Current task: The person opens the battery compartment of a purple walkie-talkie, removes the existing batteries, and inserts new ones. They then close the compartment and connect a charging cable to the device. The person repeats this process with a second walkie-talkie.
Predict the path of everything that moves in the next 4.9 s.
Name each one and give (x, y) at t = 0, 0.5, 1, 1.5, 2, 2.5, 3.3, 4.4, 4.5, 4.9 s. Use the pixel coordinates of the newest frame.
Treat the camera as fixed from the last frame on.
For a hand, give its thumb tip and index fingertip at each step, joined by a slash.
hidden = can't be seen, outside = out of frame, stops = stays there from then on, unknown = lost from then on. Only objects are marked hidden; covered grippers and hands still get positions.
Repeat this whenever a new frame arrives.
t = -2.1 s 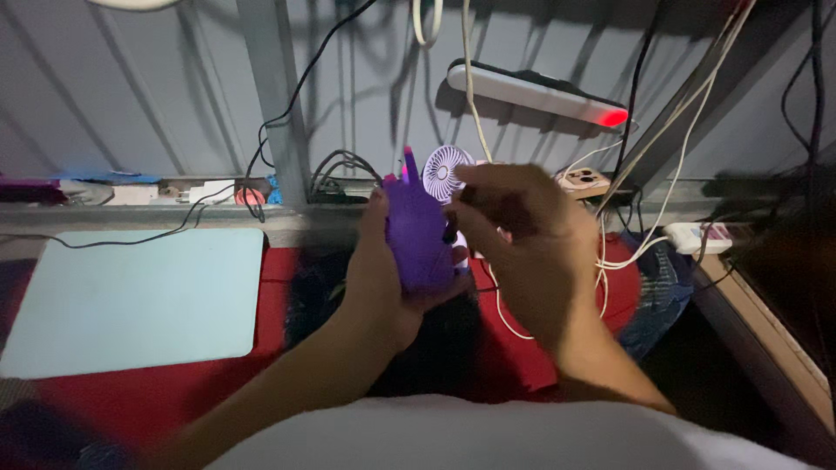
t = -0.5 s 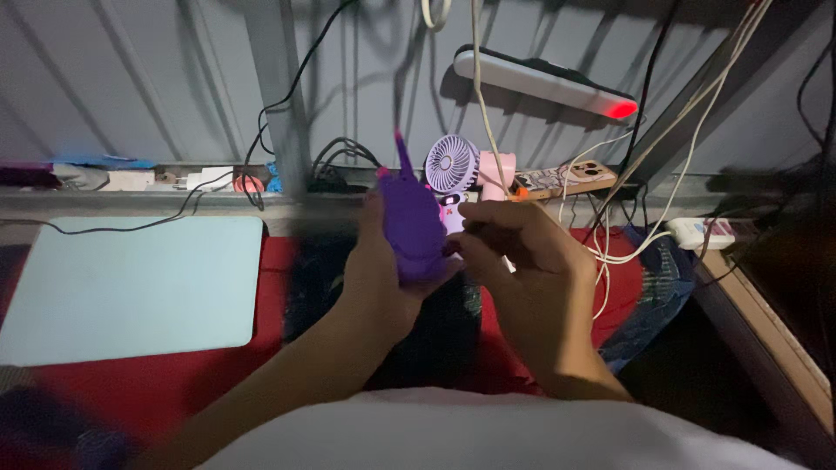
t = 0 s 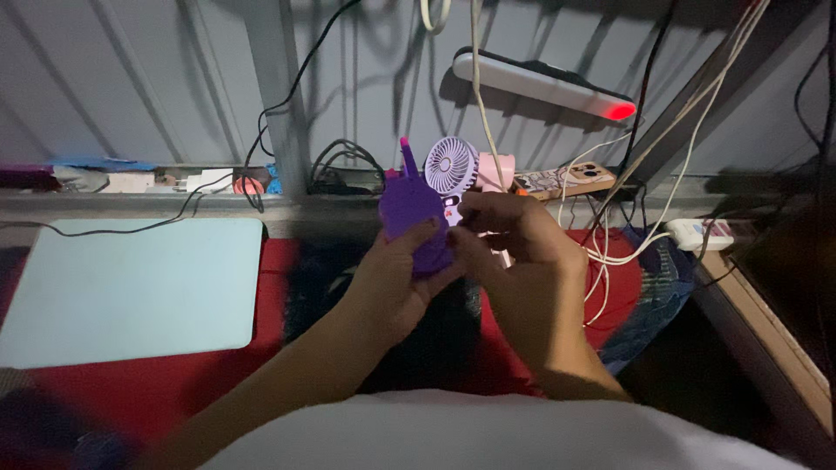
purple toy walkie-talkie: (413, 218) (407, 206) (419, 201) (420, 199) (424, 205) (422, 205) (417, 204) (416, 203) (416, 204) (407, 188)
small black screwdriver: (457, 231) (459, 224) (468, 220) stops
purple battery cover: (426, 249) (420, 238) (424, 221) (426, 219) (427, 225) (427, 225) (422, 224) stops
left hand: (430, 226)/(430, 211) (430, 216)/(426, 203) (410, 185)/(431, 189) (416, 183)/(432, 188) (413, 190)/(435, 202) (413, 189)/(433, 199) (409, 186)/(430, 197) (407, 190)/(425, 200) (409, 185)/(430, 197) (418, 193)/(422, 190)
right hand: (457, 239)/(471, 202) (467, 227)/(481, 201) (492, 222)/(491, 197) (495, 219)/(508, 193) (491, 220)/(511, 186) (488, 220)/(514, 189) (479, 224)/(489, 198) (484, 228)/(493, 198) (483, 231)/(493, 199) (484, 226)/(509, 195)

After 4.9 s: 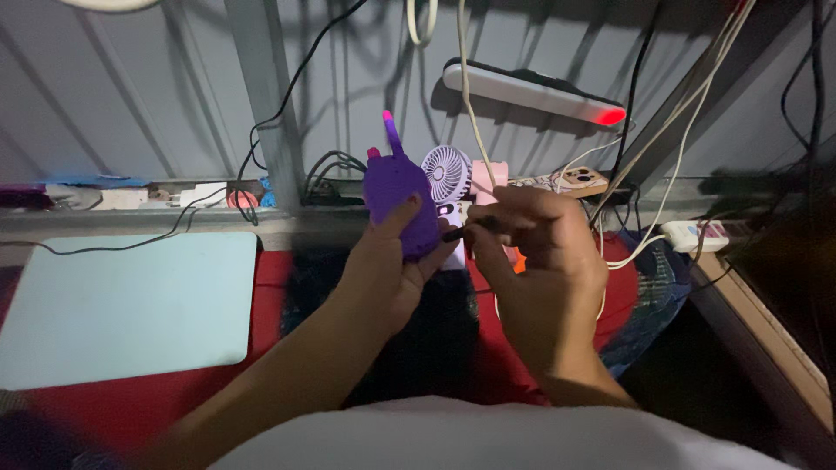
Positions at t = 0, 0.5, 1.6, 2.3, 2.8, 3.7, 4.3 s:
right hand: (475, 234)/(499, 203) (473, 236)/(501, 189) (469, 230)/(480, 204) (466, 233)/(476, 212) (473, 238)/(490, 208) (474, 237)/(493, 203) (477, 241)/(501, 204)

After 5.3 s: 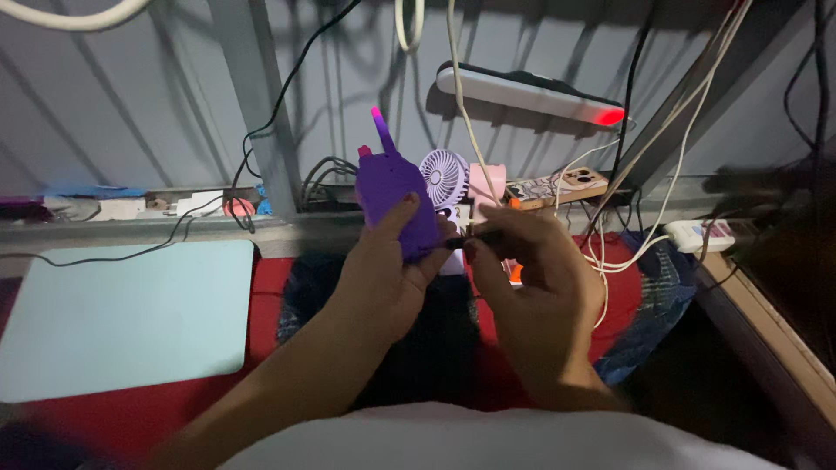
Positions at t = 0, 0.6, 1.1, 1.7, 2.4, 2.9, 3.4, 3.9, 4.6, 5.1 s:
purple toy walkie-talkie: (395, 195) (400, 187) (391, 185) (391, 194) (407, 183) (400, 178) (398, 178) (395, 182) (388, 173) (385, 170)
small black screwdriver: (468, 239) (472, 237) (475, 232) (458, 245) (474, 257) (487, 244) (496, 245) (482, 238) (463, 271) (573, 206)
purple battery cover: (414, 227) (419, 222) (412, 215) (399, 210) (414, 198) (407, 195) (406, 194) (408, 194) (391, 191) (387, 191)
left hand: (407, 203)/(415, 201) (412, 199)/(418, 197) (398, 188)/(411, 186) (377, 179)/(417, 181) (392, 168)/(428, 178) (384, 160)/(427, 169) (381, 164)/(424, 168) (372, 164)/(426, 179) (359, 164)/(415, 193) (358, 160)/(405, 195)
right hand: (473, 247)/(489, 210) (474, 250)/(485, 221) (481, 246)/(490, 215) (462, 262)/(468, 231) (484, 267)/(482, 237) (505, 231)/(510, 242) (514, 230)/(529, 250) (496, 234)/(510, 243) (459, 276)/(476, 265) (608, 204)/(615, 207)

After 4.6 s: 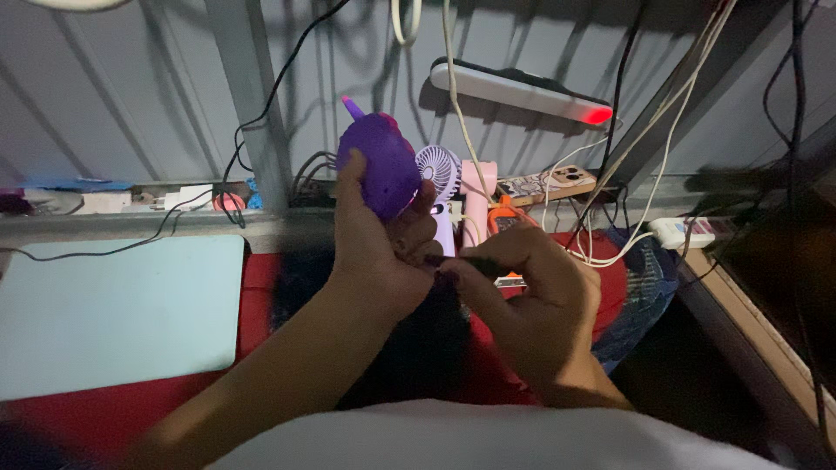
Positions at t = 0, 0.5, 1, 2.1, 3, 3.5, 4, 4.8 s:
purple toy walkie-talkie: (381, 166) (378, 163) (386, 170) (359, 157) (273, 176) (212, 214) (134, 299) (98, 306)
small black screwdriver: (457, 264) (566, 199) (535, 179) hidden hidden hidden hidden hidden
purple battery cover: (384, 184) (381, 184) (388, 187) (362, 171) (285, 190) (251, 240) (173, 322) (136, 323)
left hand: (353, 157)/(408, 187) (351, 153)/(398, 188) (356, 155)/(403, 195) (321, 149)/(381, 161) (235, 177)/(321, 196) (218, 224)/(233, 210) (145, 302)/(147, 288) (102, 308)/(101, 295)
right hand: (453, 269)/(471, 257) (600, 197)/(607, 200) (531, 189)/(540, 183) (511, 168)/(518, 152) (336, 273)/(341, 257) (329, 244)/(316, 256) (228, 275)/(238, 269) (219, 281)/(222, 268)

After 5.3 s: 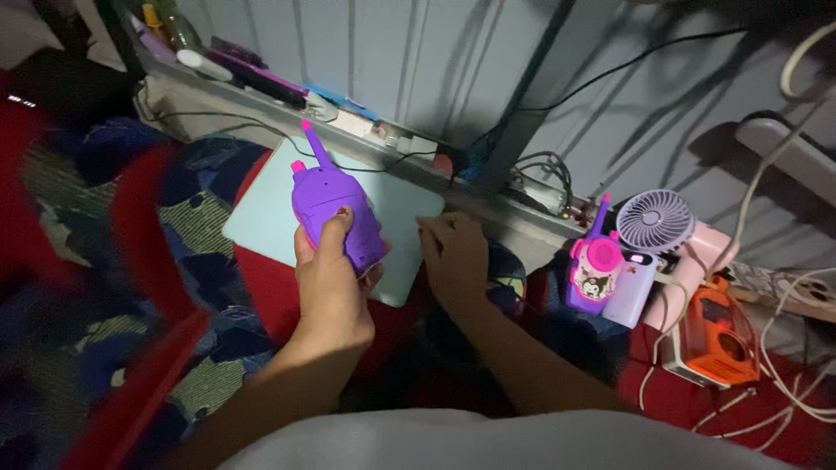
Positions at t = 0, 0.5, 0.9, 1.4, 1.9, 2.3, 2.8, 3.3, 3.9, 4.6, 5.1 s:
purple toy walkie-talkie: (336, 214) (394, 213) (534, 232) (630, 286) (657, 290) (666, 288) (675, 291) (574, 231) (602, 272) (582, 242) (569, 256)
purple battery cover: (359, 235) (403, 235) (567, 259) (703, 331) (747, 360) (756, 347) (826, 358) (646, 318) (509, 245) (509, 255) (509, 255)
left hand: (345, 215)/(338, 204) (352, 211)/(401, 207) (495, 213)/(549, 218) (631, 270)/(638, 261) (669, 291)/(671, 270) (642, 249)/(682, 265) (637, 265)/(681, 273) (535, 210)/(591, 216) (558, 245)/(615, 263) (542, 221)/(598, 234) (543, 239)/(589, 249)
right hand: (425, 232)/(422, 220) (469, 247)/(464, 224) (555, 303)/(599, 240) (681, 306)/(642, 280) (699, 309)/(660, 289) (637, 357)/(743, 290) (765, 361)/(758, 312) (637, 331)/(618, 327) (493, 266)/(490, 256) (587, 259)/(599, 244) (599, 273)/(639, 242)

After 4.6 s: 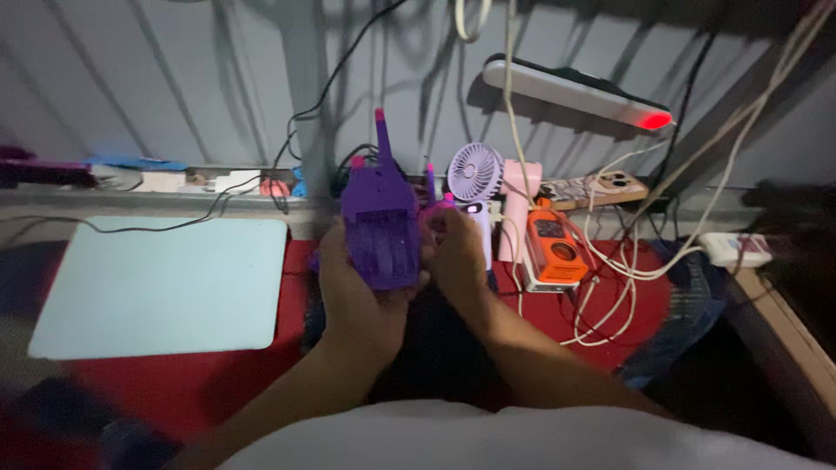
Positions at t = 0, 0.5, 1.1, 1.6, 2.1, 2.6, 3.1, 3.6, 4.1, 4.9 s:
purple toy walkie-talkie: (380, 226) (402, 239) (384, 246) (393, 249) (389, 244) (384, 241) (386, 243) (389, 241) (392, 235) (435, 209)
small cylindrical battery: hidden hidden hidden hidden hidden hidden hidden hidden (442, 154) (492, 204)
left hand: (338, 220)/(390, 214) (374, 233)/(415, 226) (358, 240)/(400, 233) (365, 246)/(404, 236) (364, 237)/(404, 228) (356, 230)/(399, 221) (357, 236)/(398, 227) (361, 233)/(401, 223) (361, 229)/(401, 220) (398, 193)/(440, 190)
right hand: (421, 235)/(427, 218) (434, 243)/(452, 205) (428, 228)/(439, 209) (422, 182)/(421, 180) (423, 188)/(427, 187) (425, 188)/(428, 186) (417, 187)/(416, 182) (412, 179)/(413, 169) (433, 160)/(433, 137) (525, 199)/(515, 188)

